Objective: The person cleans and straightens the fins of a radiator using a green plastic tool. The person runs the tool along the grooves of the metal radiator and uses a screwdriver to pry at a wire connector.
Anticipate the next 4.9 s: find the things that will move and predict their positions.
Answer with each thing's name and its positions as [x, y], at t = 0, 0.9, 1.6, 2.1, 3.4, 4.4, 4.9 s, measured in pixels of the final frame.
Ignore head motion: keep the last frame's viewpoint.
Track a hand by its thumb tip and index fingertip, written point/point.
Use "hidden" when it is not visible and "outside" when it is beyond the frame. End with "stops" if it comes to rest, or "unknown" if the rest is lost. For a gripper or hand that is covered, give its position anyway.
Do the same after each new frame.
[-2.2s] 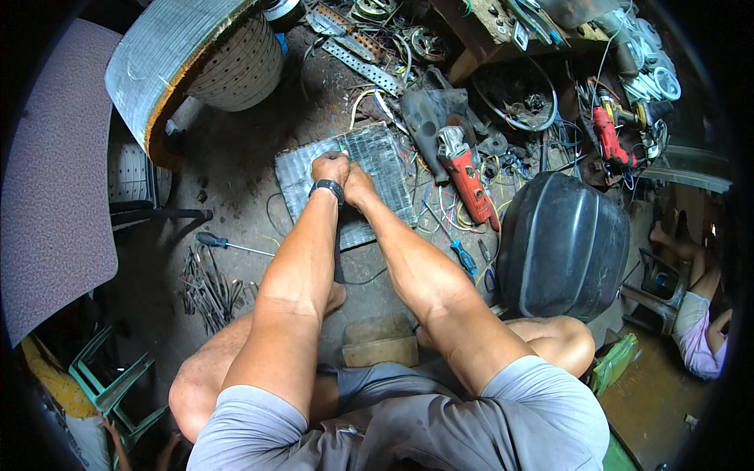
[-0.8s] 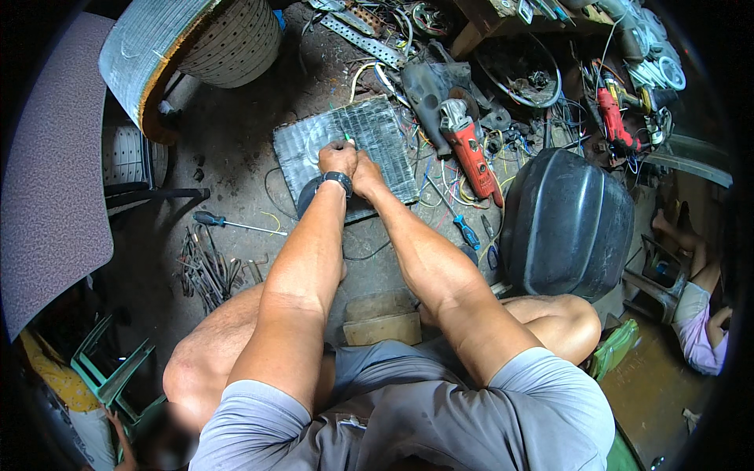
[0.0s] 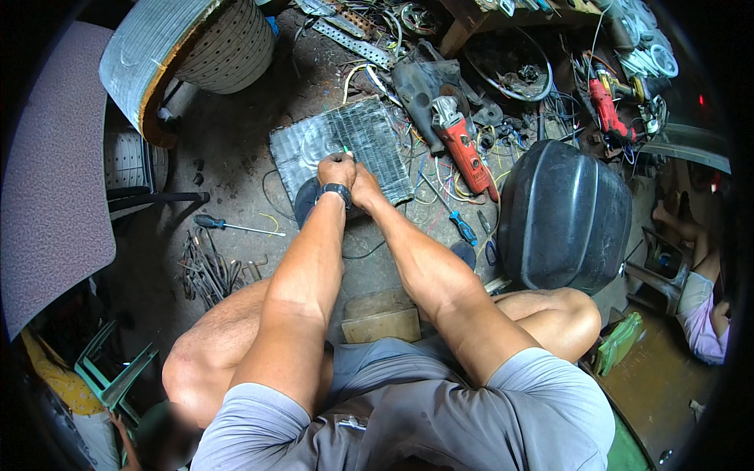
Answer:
green-handled tool: [349, 154] [352, 162] [348, 160] [351, 164] [357, 179] [362, 192] [365, 198]
left hand: [349, 152]/[344, 157] [352, 160]/[346, 165] [347, 162]/[343, 166] [353, 167]/[349, 171] [358, 181]/[352, 185] [362, 194]/[357, 197] [365, 200]/[359, 204]
right hand: [342, 174]/[352, 170] [343, 183]/[354, 177] [343, 184]/[354, 179] [347, 186]/[355, 184] [352, 203]/[362, 200] [357, 212]/[366, 209] [358, 223]/[370, 217]

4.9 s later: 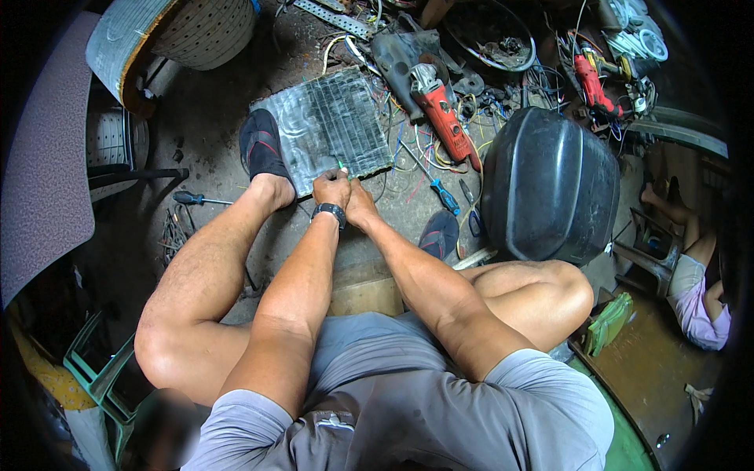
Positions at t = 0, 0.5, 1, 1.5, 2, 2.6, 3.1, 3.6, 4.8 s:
green-handled tool: [343, 168] [347, 178] [348, 187] [354, 192] [350, 197] [355, 192] [352, 171] [316, 104] [311, 103]
left hand: [343, 169]/[337, 174] [346, 177]/[341, 181] [349, 186]/[344, 189] [354, 191]/[349, 195] [352, 201]/[346, 201] [355, 187]/[349, 190] [351, 166]/[348, 170] [315, 100]/[311, 106] [311, 100]/[311, 107]
right hand: [336, 193]/[349, 188] [341, 199]/[353, 195] [343, 211]/[355, 205] [348, 214]/[359, 208] [347, 225]/[357, 217] [353, 215]/[362, 205] [344, 196]/[359, 185] [305, 128]/[323, 120] [306, 122]/[318, 119]

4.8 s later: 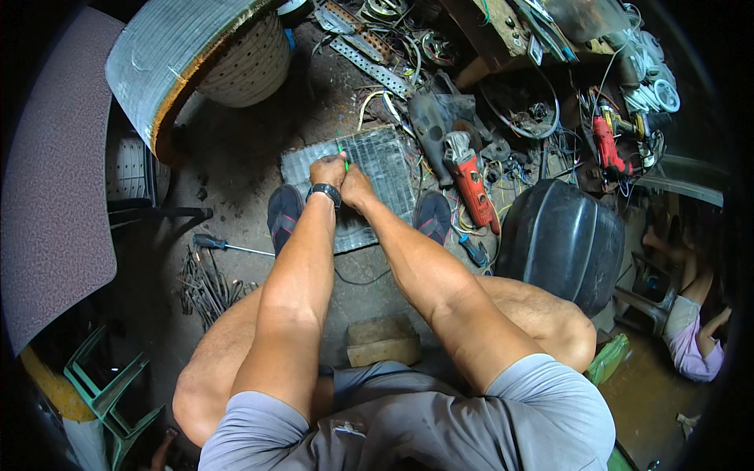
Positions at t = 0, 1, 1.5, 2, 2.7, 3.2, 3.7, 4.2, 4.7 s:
green-handled tool: [343, 155] [345, 163] [345, 170] [350, 178] [352, 189] [358, 196] [357, 204] [360, 214] [362, 222]
left hand: [342, 151]/[341, 158] [344, 159]/[342, 166] [346, 168]/[343, 174] [351, 179]/[347, 184] [353, 189]/[347, 194] [360, 198]/[355, 203] [358, 205]/[354, 210] [361, 217]/[356, 222] [362, 223]/[359, 229]
right hand: [338, 177]/[349, 173] [340, 182]/[349, 180] [340, 191]/[349, 190] [347, 201]/[354, 199] [350, 212]/[357, 210] [353, 220]/[361, 218] [353, 227]/[360, 224] [355, 238]/[362, 235] [358, 246]/[367, 242]

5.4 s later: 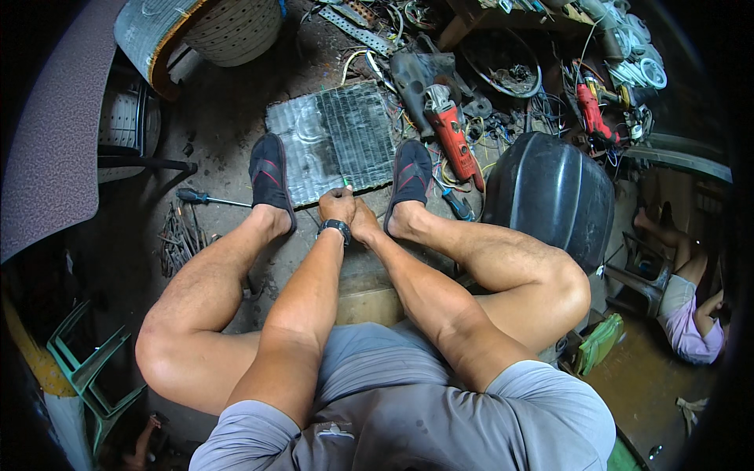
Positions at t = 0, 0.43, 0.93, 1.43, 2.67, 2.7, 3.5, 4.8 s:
green-handled tool: [349, 186] [349, 195] [352, 199] [355, 205] [317, 114] [317, 112] [324, 114] [322, 122]
left hand: [349, 186]/[346, 195] [349, 194]/[346, 202] [353, 201]/[347, 206] [355, 209]/[349, 213] [318, 110]/[315, 118] [318, 109]/[314, 117] [323, 113]/[321, 121] [324, 125]/[321, 132]
right hand: [340, 209]/[350, 207] [342, 217]/[352, 215] [347, 224]/[356, 220] [350, 231]/[357, 225] [308, 132]/[323, 129] [308, 132]/[322, 129] [315, 131]/[326, 133] [315, 144]/[324, 146]

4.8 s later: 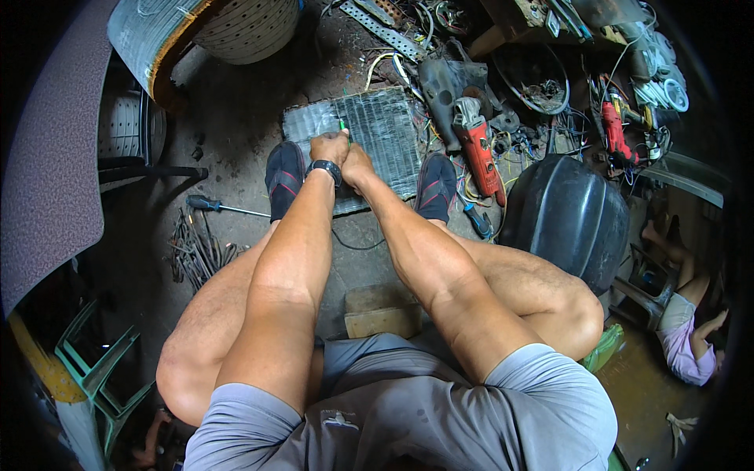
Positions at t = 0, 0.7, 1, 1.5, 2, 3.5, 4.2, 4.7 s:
green-handled tool: [343, 127] [349, 141] [348, 152] [351, 158] [356, 174] [364, 210] [368, 224] [363, 201]
left hand: [345, 130]/[341, 137] [349, 141]/[345, 147] [349, 152]/[346, 158] [354, 162]/[349, 168] [356, 177]/[352, 184] [363, 214]/[359, 220] [368, 220]/[357, 222] [359, 195]/[357, 197]
right hand: [337, 152]/[345, 154] [340, 170]/[352, 164] [341, 177]/[353, 173] [343, 185]/[354, 182] [347, 201]/[357, 197] [358, 238]/[368, 232] [361, 241]/[370, 238] [360, 222]/[368, 217]

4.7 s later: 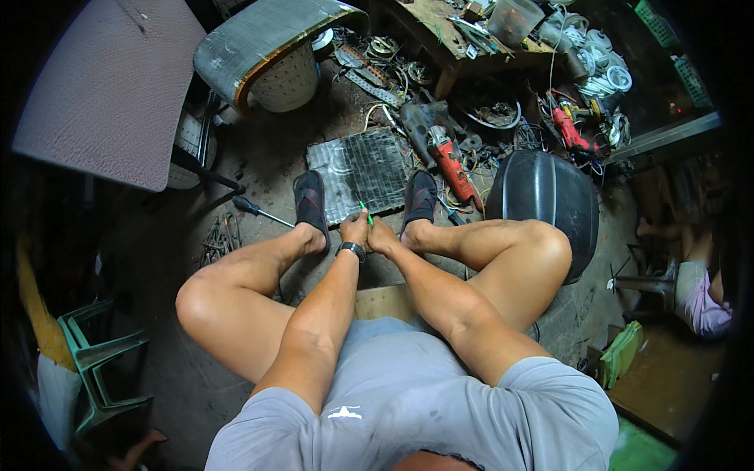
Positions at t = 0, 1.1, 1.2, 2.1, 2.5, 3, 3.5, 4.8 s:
green-handled tool: [366, 213] [346, 160] [344, 160] [344, 158] [347, 164] [350, 172] [350, 181] [358, 197]
left hand: [363, 209]/[362, 215] [345, 157]/[344, 165] [343, 160]/[341, 167] [345, 158]/[343, 168] [348, 164]/[344, 174] [352, 172]/[347, 183] [352, 180]/[349, 191] [358, 198]/[354, 207]
right hand: [363, 224]/[371, 226] [338, 171]/[348, 172] [337, 173]/[346, 174] [339, 174]/[345, 177] [343, 182]/[349, 184] [343, 190]/[350, 194] [344, 200]/[354, 200] [352, 218]/[358, 218]

